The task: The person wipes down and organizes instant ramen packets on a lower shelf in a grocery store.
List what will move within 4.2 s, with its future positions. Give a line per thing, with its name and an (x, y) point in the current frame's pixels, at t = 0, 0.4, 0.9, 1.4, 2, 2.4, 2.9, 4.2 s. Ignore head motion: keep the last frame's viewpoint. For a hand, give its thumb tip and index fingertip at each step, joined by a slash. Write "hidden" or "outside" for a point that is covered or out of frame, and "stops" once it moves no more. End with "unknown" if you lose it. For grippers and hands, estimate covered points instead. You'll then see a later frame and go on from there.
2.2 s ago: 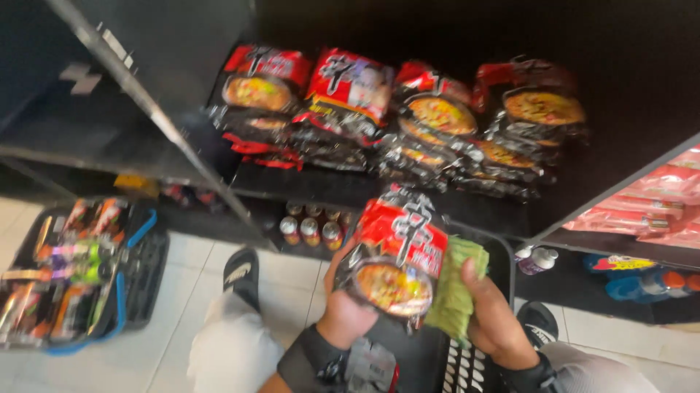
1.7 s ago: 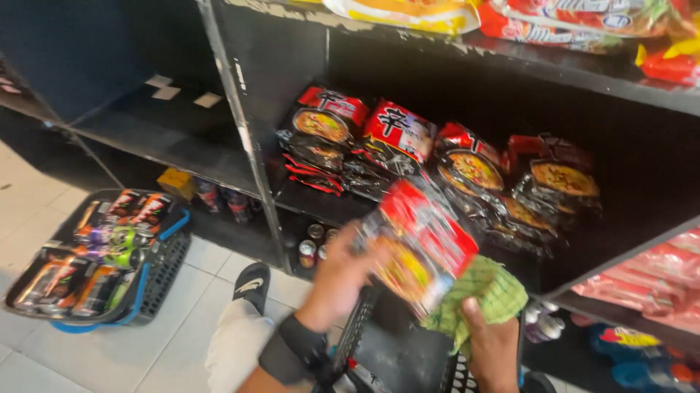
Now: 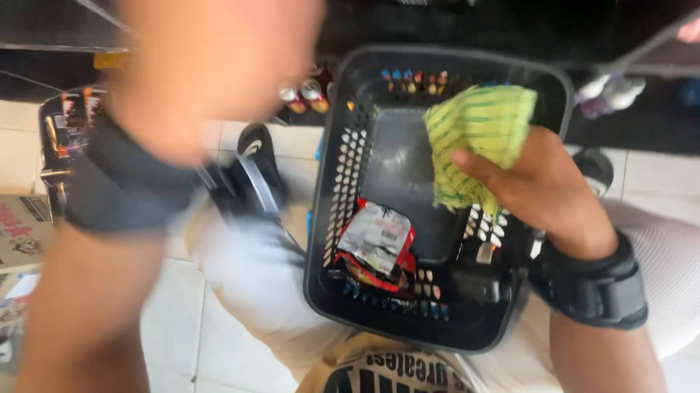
green striped cloth: (476, 142) (488, 113) (500, 104) (506, 94) (506, 60) (494, 62) (553, 28) (546, 28)
red Shin Ramyun packet with portrait: (375, 238) (373, 221) (380, 221) (361, 211) (374, 104) (331, 44) (419, 84) (432, 96)
left hand: (304, 84)/(296, 60) (396, 272)/(386, 243) (375, 244)/(400, 247) (328, 173)/(337, 166) (287, 92)/(350, 96) (320, 120)/(330, 63) (425, 195)/(440, 165) (444, 214)/(473, 149)
right hand: (461, 150)/(460, 129) (461, 127)/(462, 111) (472, 117)/(476, 96) (514, 112)/(495, 97) (472, 81)/(474, 60) (507, 61)/(496, 36) (512, 45)/(517, 14) (513, 43)/(511, 23)

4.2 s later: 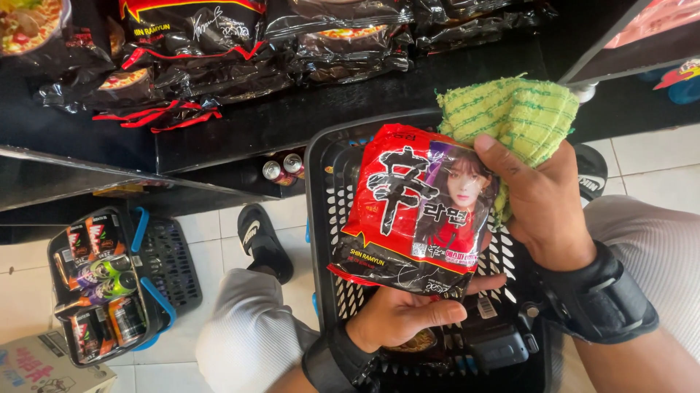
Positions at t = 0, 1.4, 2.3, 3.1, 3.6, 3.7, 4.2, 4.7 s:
green striped cloth: (511, 122) (522, 125) (494, 150) (540, 128) (532, 105) (533, 105) (533, 106) (521, 119)
red Shin Ramyun packet with portrait: (419, 213) (412, 216) (394, 219) (424, 198) (421, 185) (421, 185) (422, 187) (422, 192)
left hand: (462, 315)/(474, 237) (455, 294)/(463, 236) (446, 281)/(459, 238) (416, 265)/(411, 218) (414, 263)/(420, 227) (412, 262)/(418, 227) (411, 263)/(417, 225) (415, 252)/(413, 216)
right hand: (484, 141)/(476, 119) (484, 155)/(491, 124) (447, 189)/(459, 146) (485, 157)/(501, 118) (484, 130)/(491, 113) (484, 132)/(494, 108) (483, 134)/(496, 107) (470, 142)/(486, 119)

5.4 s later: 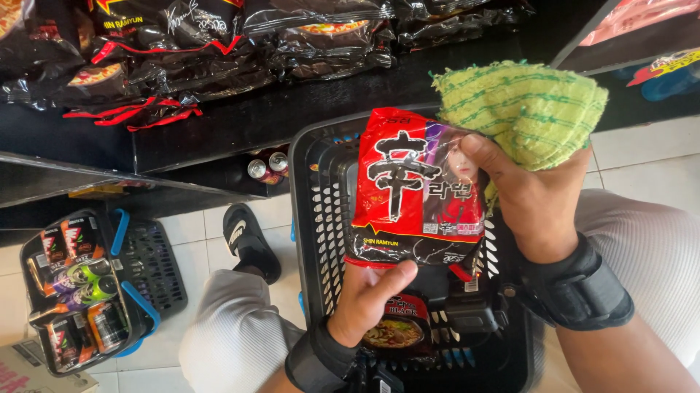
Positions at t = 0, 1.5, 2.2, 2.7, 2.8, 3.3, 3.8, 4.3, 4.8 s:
green striped cloth: (523, 111) (521, 110) (520, 111) (520, 112) (520, 112) (521, 111) (517, 109) (511, 111) (344, 214)
red Shin Ramyun packet with portrait: (419, 191) (418, 192) (417, 193) (417, 194) (417, 194) (418, 194) (417, 196) (348, 210) (266, 212)
left hand: (406, 265)/(403, 220) (412, 275)/(409, 233) (411, 276)/(409, 229) (410, 276)/(406, 230) (411, 276)/(407, 232) (411, 277)/(407, 231) (354, 255)/(372, 198) (311, 222)/(345, 194) (236, 234)/(273, 194)
right hand: (469, 139)/(485, 112) (468, 137)/(484, 111) (469, 135)/(484, 111) (469, 136)/(479, 115) (469, 137)/(479, 114) (468, 137)/(481, 113) (465, 140)/(470, 111) (494, 132)/(495, 100) (345, 265)/(326, 207)

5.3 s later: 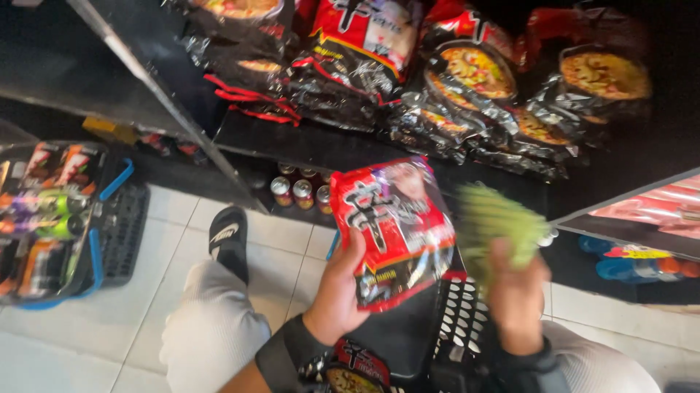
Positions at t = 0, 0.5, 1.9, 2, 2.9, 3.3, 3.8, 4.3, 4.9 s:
green striped cloth: (494, 227) (479, 226) (513, 256) (528, 252) (503, 234) (429, 253) (392, 341) (411, 289) (540, 287)
red Shin Ramyun packet with portrait: (394, 233) (419, 249) (454, 313) (459, 303) (396, 276) (382, 282) (393, 271) (365, 252) (492, 242)
left hand: (347, 227)/(387, 213) (413, 296)/(409, 221) (427, 346)/(450, 286) (424, 337)/(452, 284) (333, 229)/(415, 221) (367, 241)/(403, 236) (359, 246)/(399, 224) (325, 228)/(366, 221) (384, 245)/(398, 222)
right hand: (496, 240)/(495, 221) (455, 255)/(458, 212) (535, 258)/(515, 236) (563, 246)/(533, 236) (489, 269)/(499, 211) (412, 284)/(436, 231) (400, 392)/(388, 345) (397, 343)/(394, 288) (539, 256)/(547, 223)

